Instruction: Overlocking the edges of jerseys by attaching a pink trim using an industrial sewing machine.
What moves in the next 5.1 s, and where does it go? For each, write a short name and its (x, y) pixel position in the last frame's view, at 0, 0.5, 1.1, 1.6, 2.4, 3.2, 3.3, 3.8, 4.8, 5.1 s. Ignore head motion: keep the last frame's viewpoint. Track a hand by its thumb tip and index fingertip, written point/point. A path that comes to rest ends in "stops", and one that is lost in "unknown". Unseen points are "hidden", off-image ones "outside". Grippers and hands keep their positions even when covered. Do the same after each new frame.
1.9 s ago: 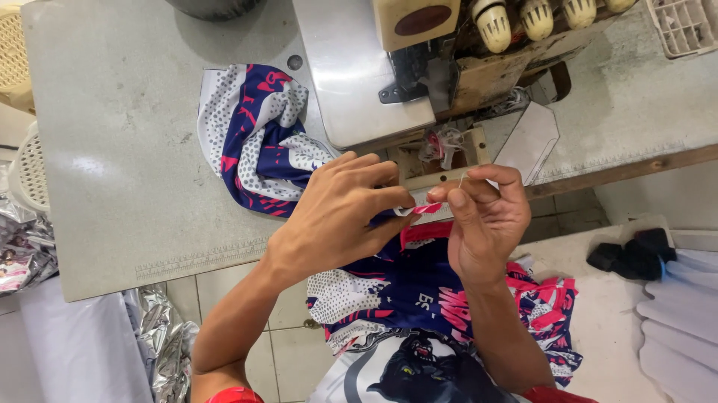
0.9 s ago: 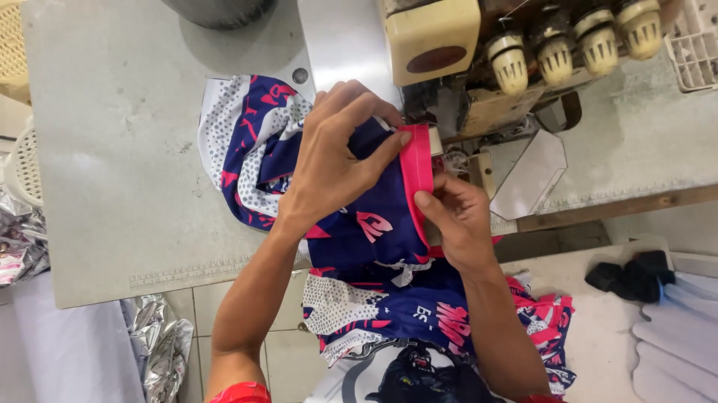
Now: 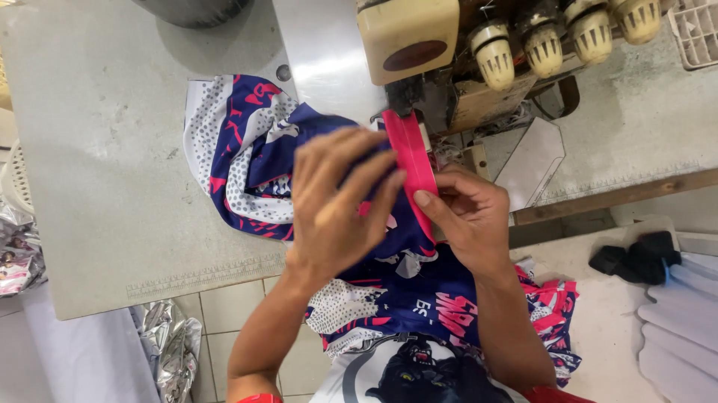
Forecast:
navy, white and pink jersey with pink trim: (309, 174) (304, 179) (311, 175) (315, 168) (301, 167) (282, 173) (280, 166) (292, 158) (303, 153) (303, 146)
left hand: (404, 165)/(392, 148) (405, 180)/(392, 140) (375, 139)/(382, 93) (357, 82)/(367, 37) (277, 220)/(269, 215) (354, 191)/(362, 177) (374, 190)/(380, 171) (384, 183)/(385, 154) (357, 61)/(358, 29) (357, 97)/(358, 83)
right hand: (415, 193)/(411, 181) (417, 203)/(415, 190) (417, 194)/(416, 188) (415, 186)/(420, 179) (420, 237)/(421, 240) (409, 191)/(417, 176) (409, 187)/(413, 175) (420, 212)/(415, 203) (420, 199)/(420, 195) (421, 215)/(421, 212)

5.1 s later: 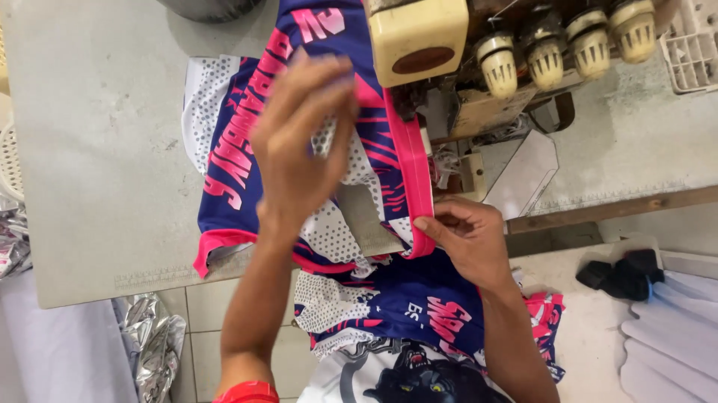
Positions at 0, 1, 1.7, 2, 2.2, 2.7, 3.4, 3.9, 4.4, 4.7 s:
navy, white and pink jersey with pink trim: (303, 146) (287, 144) (288, 140) (285, 135) (285, 134) (286, 131) (278, 132) (281, 134) (261, 165) (248, 177)
left hand: (361, 100)/(363, 86) (372, 103)/(369, 56) (395, 174)/(385, 134) (388, 163)/(383, 121) (381, 141)/(380, 100) (371, 82)/(369, 41) (344, 16)/outside (300, 15)/(303, 14) (253, 170)/(186, 133) (307, 216)/(298, 195)
right hand: (416, 220)/(416, 217) (415, 211)/(415, 204) (425, 247)/(423, 238) (426, 246)/(427, 238) (423, 242)/(424, 233) (418, 229)/(418, 217) (415, 208)/(417, 191) (414, 186)/(415, 175) (418, 180)/(420, 171) (431, 172)/(429, 163)

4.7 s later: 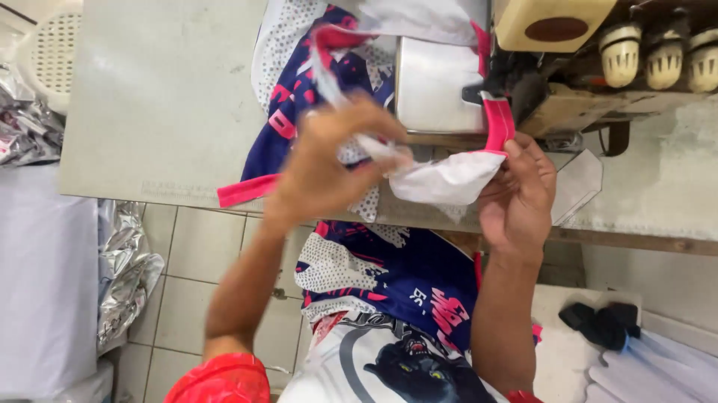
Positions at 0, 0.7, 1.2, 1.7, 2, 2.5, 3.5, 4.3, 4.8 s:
navy, white and pink jersey with pink trim: (342, 101) (331, 107) (342, 102) (340, 100) (343, 99) (340, 104) (366, 113) (351, 132) (356, 131)
left hand: (396, 148)/(397, 125) (289, 141)/(270, 145) (308, 136)/(293, 127) (311, 172)/(303, 155) (320, 171)/(333, 147) (316, 156)/(305, 144) (415, 246)/(388, 244) (470, 283)/(442, 278) (477, 277)/(454, 274)
right hand: (509, 147)/(507, 139) (478, 159)/(470, 153) (459, 177)/(454, 175) (457, 179)/(452, 176) (456, 181)/(452, 177) (456, 180)/(451, 177) (462, 181)/(456, 174) (474, 170)/(466, 168) (479, 166)/(472, 165)

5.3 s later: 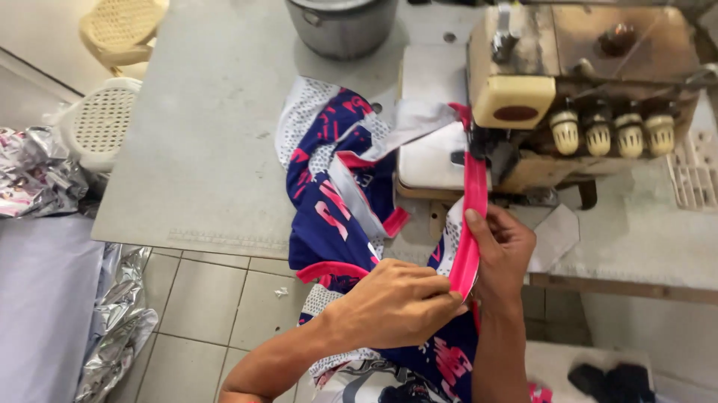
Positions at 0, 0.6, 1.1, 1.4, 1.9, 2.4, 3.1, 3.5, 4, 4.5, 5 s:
navy, white and pink jersey with pink trim: (353, 185) (344, 198) (377, 167) (371, 194) (364, 186) (372, 177) (377, 171) (380, 165) (375, 163) (371, 167) (397, 164)
left hand: (468, 302)/(435, 307) (456, 286)/(447, 300) (440, 219)/(437, 232) (466, 309)/(448, 320) (455, 225)/(452, 204) (449, 229)/(440, 225) (447, 214)/(438, 196) (435, 189)/(425, 175) (451, 251)/(452, 237) (431, 246)/(436, 246) (464, 253)/(453, 260)
right hand: (469, 211)/(464, 213) (493, 207)/(479, 223) (466, 207)/(465, 192) (497, 225)/(487, 229) (458, 257)/(454, 259) (477, 299)/(478, 293) (467, 261)/(465, 260) (465, 232)/(462, 232) (473, 190)/(471, 203) (478, 182)/(472, 195) (462, 204)/(446, 190)

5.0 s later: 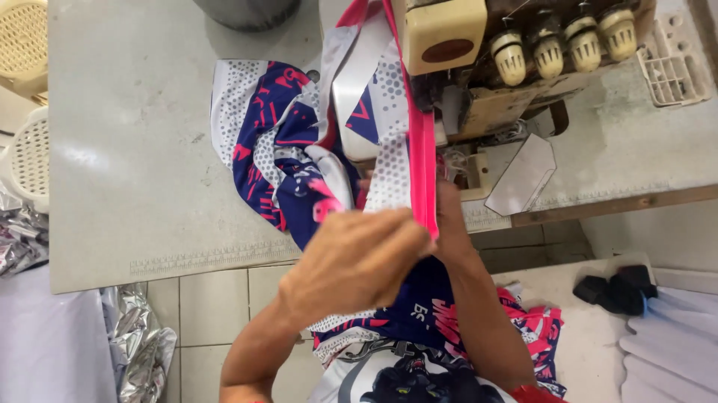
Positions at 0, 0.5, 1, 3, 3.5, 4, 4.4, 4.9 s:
navy, white and pink jersey with pink trim: (320, 151) (309, 146) (312, 151) (316, 162) (323, 171) (323, 164) (317, 161) (310, 157)
left hand: (417, 236)/(409, 244) (373, 225)/(380, 229) (431, 226)/(426, 216) outside outside outside outside (404, 326)/(410, 303)
right hand: (416, 170)/(397, 157) (448, 154)/(438, 140) (424, 189)/(421, 195) (402, 215)/(403, 212) (398, 247)/(395, 244) (411, 250)/(407, 245) (410, 249)/(407, 242) (410, 197)/(415, 183)

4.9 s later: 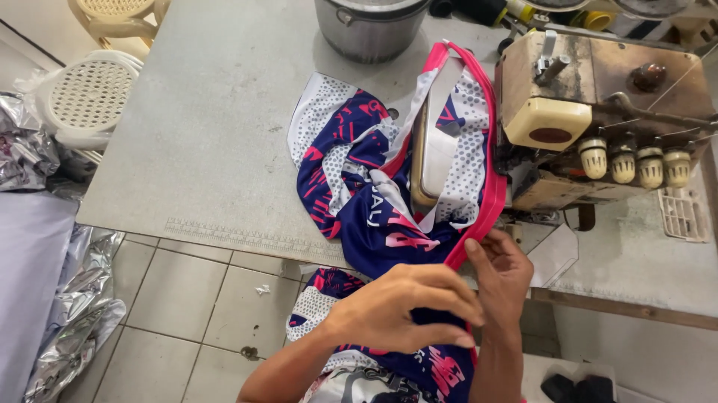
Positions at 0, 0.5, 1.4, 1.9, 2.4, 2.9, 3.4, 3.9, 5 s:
navy, white and pink jersey with pink trim: (387, 179) (398, 181) (427, 171) (436, 168) (433, 162) (417, 151) (427, 155) (427, 140) (401, 151)
left hand: (470, 343)/(481, 324) (510, 253)/(505, 206) (503, 200)/(509, 173) (499, 177)/(511, 142) (496, 122)/(501, 94) (509, 195)/(523, 175) (495, 183)/(506, 157) (484, 138)/(502, 115) (397, 139)/(402, 141)
right hand: (467, 240)/(472, 230) (485, 262)/(475, 268) (487, 267)/(481, 269) (484, 255)/(481, 257) (486, 233)/(486, 229) (477, 237)/(474, 234) (483, 240)/(483, 237) (495, 208)/(489, 210) (487, 206)/(472, 242)

